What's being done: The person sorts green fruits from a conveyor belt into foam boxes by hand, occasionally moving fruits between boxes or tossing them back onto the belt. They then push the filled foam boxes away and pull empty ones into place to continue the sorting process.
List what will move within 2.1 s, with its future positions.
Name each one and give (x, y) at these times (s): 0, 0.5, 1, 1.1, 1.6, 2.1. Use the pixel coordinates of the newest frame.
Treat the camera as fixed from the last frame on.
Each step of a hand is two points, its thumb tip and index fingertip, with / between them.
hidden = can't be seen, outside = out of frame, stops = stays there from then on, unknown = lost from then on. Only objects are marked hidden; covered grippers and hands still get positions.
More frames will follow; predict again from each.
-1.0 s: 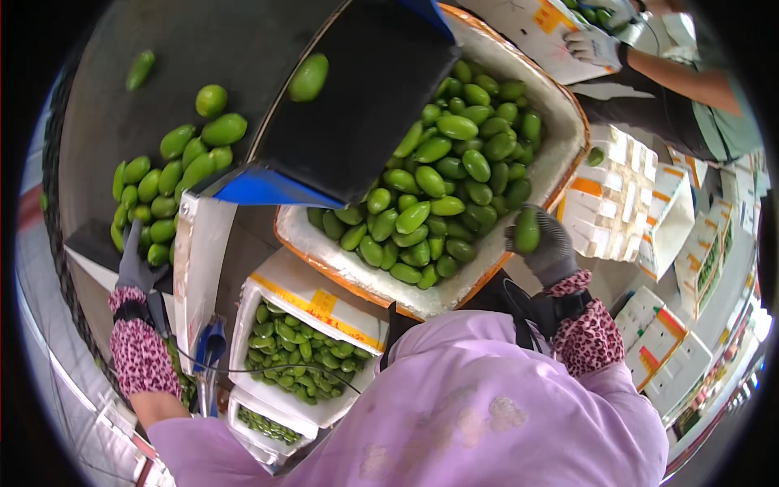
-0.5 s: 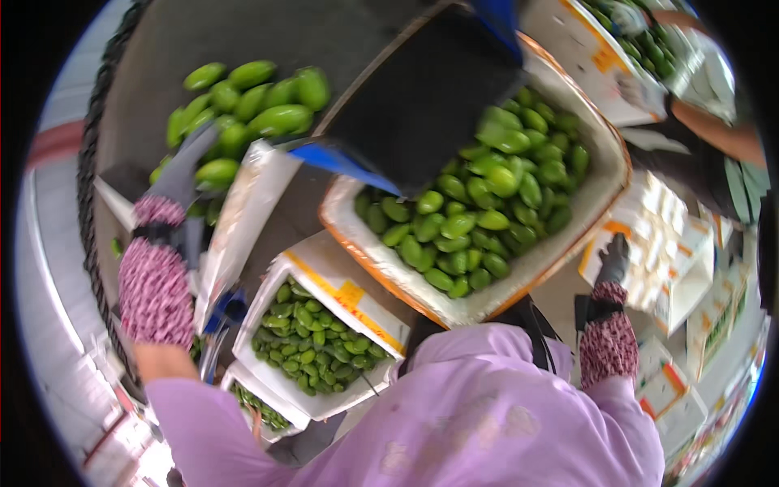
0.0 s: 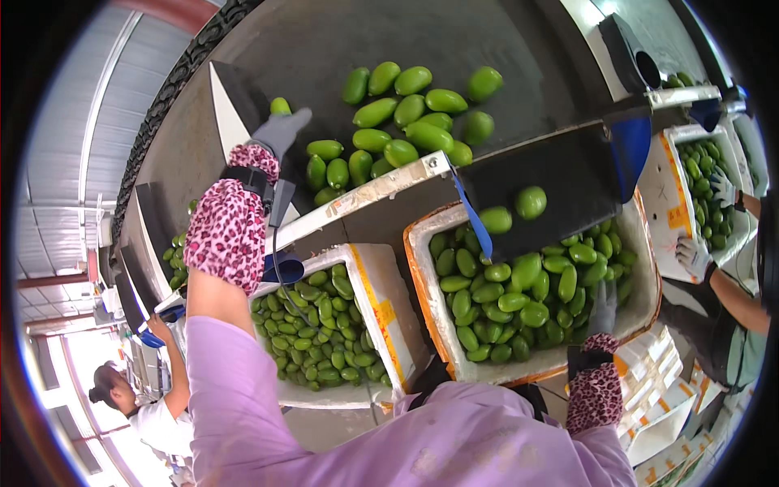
bunch of green fruits: (392, 131) (438, 119) (379, 167) (375, 171) (450, 133) (515, 272)
left hand: (312, 113)/(299, 115) (461, 99)/(446, 91) (302, 136)/(294, 131) (334, 148)/(298, 154) (466, 122)/(444, 98) (507, 279)/(514, 255)
right hand: (593, 293)/(607, 280) (592, 298)/(598, 271) (611, 252)/(615, 244) (604, 226)/(610, 218) (560, 242)/(568, 225) (610, 236)/(609, 227)

